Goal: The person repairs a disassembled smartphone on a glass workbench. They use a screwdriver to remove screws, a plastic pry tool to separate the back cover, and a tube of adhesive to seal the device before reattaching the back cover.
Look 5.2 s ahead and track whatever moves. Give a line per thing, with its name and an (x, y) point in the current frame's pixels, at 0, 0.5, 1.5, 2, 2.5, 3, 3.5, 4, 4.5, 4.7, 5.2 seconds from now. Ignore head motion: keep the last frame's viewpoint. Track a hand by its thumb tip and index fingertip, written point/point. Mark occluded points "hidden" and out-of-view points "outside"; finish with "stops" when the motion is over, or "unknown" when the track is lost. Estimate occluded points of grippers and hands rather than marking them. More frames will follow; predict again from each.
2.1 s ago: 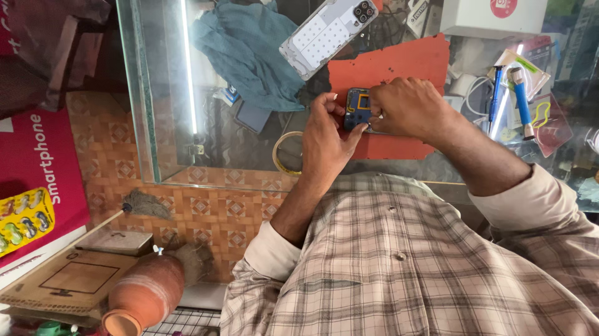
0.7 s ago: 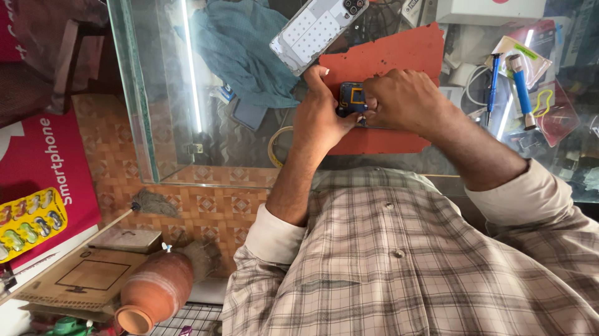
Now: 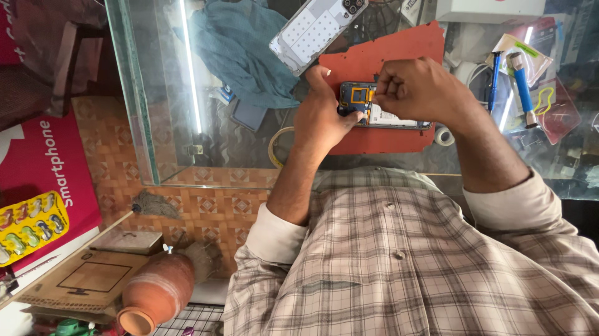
left hand: (360, 114)/(326, 72) (355, 114)/(324, 74) (370, 114)/(328, 67) (359, 114)/(328, 71) (348, 133)/(345, 120) (375, 163)/(383, 142) (395, 157)/(395, 154) (417, 159)/(404, 167) (428, 164)/(434, 180) (433, 159)/(429, 166) (375, 112)/(373, 113)
right hand: (380, 100)/(386, 92) (373, 116)/(384, 109) (369, 115)/(392, 109) (376, 95)/(395, 100) (395, 129)/(392, 121) (391, 145)/(398, 137) (405, 157)/(409, 151) (453, 155)/(446, 148) (441, 173)/(443, 164) (464, 160)/(468, 155) (512, 93)/(528, 90)

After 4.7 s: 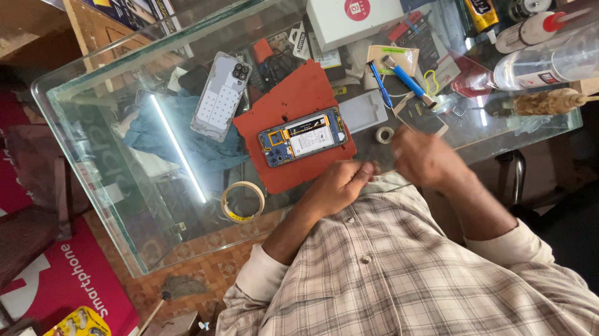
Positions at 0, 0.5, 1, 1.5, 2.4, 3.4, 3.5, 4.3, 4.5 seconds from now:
opened blue smartphone: (303, 137) (303, 137) (303, 137) (308, 139) (313, 135) (310, 137) (312, 137) (317, 136) (317, 135)
left hand: (369, 167)/(375, 172) (296, 151)/(297, 152) (278, 167)/(275, 163) (317, 177)/(298, 155) (328, 183)/(305, 152) (322, 181)/(302, 151) (325, 181)/(303, 151) (324, 174)/(301, 150) (324, 172)/(303, 150)
right hand: (398, 157)/(399, 151) (408, 88)/(418, 81) (397, 81)/(401, 80) (324, 143)/(316, 136) (311, 149)/(313, 139) (319, 145)/(319, 141) (320, 146)/(321, 141) (363, 124)/(363, 118) (341, 153)/(339, 146)

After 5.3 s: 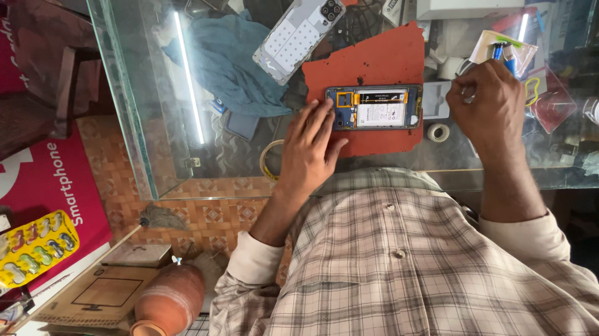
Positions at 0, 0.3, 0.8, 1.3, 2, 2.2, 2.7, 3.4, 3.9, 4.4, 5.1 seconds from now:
opened blue smartphone: (373, 108) (373, 110) (361, 107) (358, 107) (357, 106) (357, 106) (358, 106) (367, 105) (374, 102) stops
thin blue screwdriver: (497, 53) (497, 53) (497, 53) (497, 53) (497, 53) (497, 53) (497, 53) (497, 53) (498, 64) (406, 104) (397, 106)
left hand: (346, 139)/(332, 111) (347, 135)/(331, 85) (348, 135)/(329, 84) (349, 138)/(329, 83) (348, 136)/(330, 83) (347, 136)/(329, 83) (347, 135)/(330, 83) (343, 132)/(328, 89) (346, 134)/(336, 114) (361, 147)/(353, 117) (360, 142)/(353, 117)
right hand: (455, 82)/(459, 81) (417, 105)/(414, 95) (361, 120)/(373, 117) (361, 119)/(371, 113) (359, 117)/(369, 116) (360, 118)/(370, 113) (356, 114)/(366, 113) (384, 110)/(386, 110) (490, 90)/(499, 90) (382, 114)/(392, 103) (377, 117)/(384, 107)

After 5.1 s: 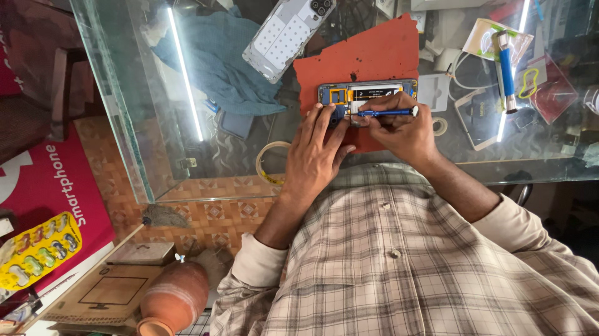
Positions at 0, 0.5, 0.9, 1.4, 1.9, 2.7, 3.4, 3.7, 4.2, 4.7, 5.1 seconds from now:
opened blue smartphone: (365, 102) (366, 101) (365, 101) (367, 101) (367, 100) (367, 101) (368, 101) (368, 102) (367, 103) (364, 103) (347, 122)
thin blue screwdriver: (386, 113) (386, 112) (386, 113) (389, 113) (389, 113) (389, 113) (389, 113) (388, 114) (473, 65) (460, 79) (460, 79)
left hand: (354, 146)/(345, 120) (354, 146)/(346, 119) (353, 145)/(346, 120) (354, 148)/(347, 120) (355, 145)/(348, 118) (347, 147)/(334, 122) (352, 145)/(346, 119) (352, 145)/(345, 120) (336, 141)/(329, 99) (344, 126)/(332, 84) (334, 120)/(324, 86)
right hand: (371, 119)/(377, 109) (369, 119)/(377, 107) (368, 120)/(376, 110) (372, 119)/(380, 109) (371, 118)/(379, 108) (372, 119)/(380, 109) (370, 119)/(378, 108) (369, 120)/(377, 110) (471, 86)/(481, 76) (390, 112)/(378, 91) (369, 143)/(374, 138)

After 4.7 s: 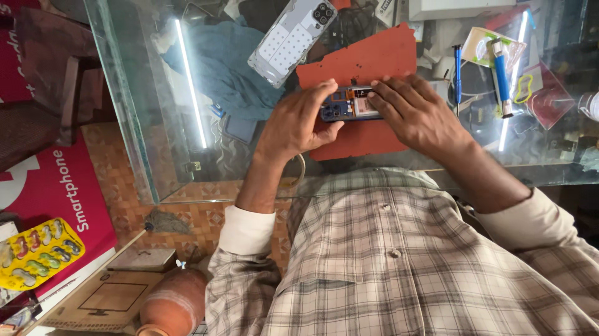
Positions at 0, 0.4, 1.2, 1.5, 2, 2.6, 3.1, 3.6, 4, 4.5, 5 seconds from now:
opened blue smartphone: (363, 103) (347, 120) (346, 140) (349, 138) (349, 141) (350, 142) (361, 151) (363, 154) (361, 150) (362, 129) (370, 138)
left hand: (343, 125)/(331, 84) (334, 116)/(324, 86) (344, 115)/(329, 107) (351, 111)/(339, 105) (353, 112)/(340, 103) (356, 113)/(343, 109) (369, 122)/(356, 117) (373, 124)/(358, 120) (365, 120)/(352, 114) (320, 130)/(353, 77) (320, 125)/(385, 100)
right hand: (388, 111)/(376, 91) (367, 141)/(373, 136) (376, 150)/(377, 134) (380, 152)/(390, 126) (378, 149)/(385, 130) (377, 154)/(385, 133) (395, 142)/(392, 147) (393, 147)/(395, 150) (410, 147)/(389, 148) (382, 159)/(385, 154) (371, 153)/(375, 140)

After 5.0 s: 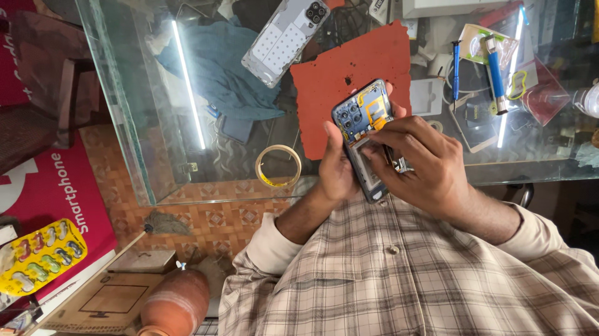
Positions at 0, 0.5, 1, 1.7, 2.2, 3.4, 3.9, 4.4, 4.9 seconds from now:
opened blue smartphone: (370, 135) (371, 132) (370, 132) (371, 133) (375, 148) (407, 154) (407, 160) (412, 153) (403, 166)
left hand: (319, 122)/(385, 97) (336, 133)/(388, 117) (338, 143)/(383, 111) (336, 141)/(390, 108) (329, 119)/(401, 106) (386, 183)/(391, 130) (387, 189)/(392, 140) (393, 191)/(396, 149) (393, 189)/(397, 129)
right hand: (371, 150)/(375, 137) (375, 144)/(378, 138) (381, 140)/(385, 138) (384, 139)/(386, 138) (482, 99)/(482, 97) (398, 164)/(412, 130) (401, 170)/(409, 137) (400, 174)/(417, 144) (410, 164)/(407, 117)

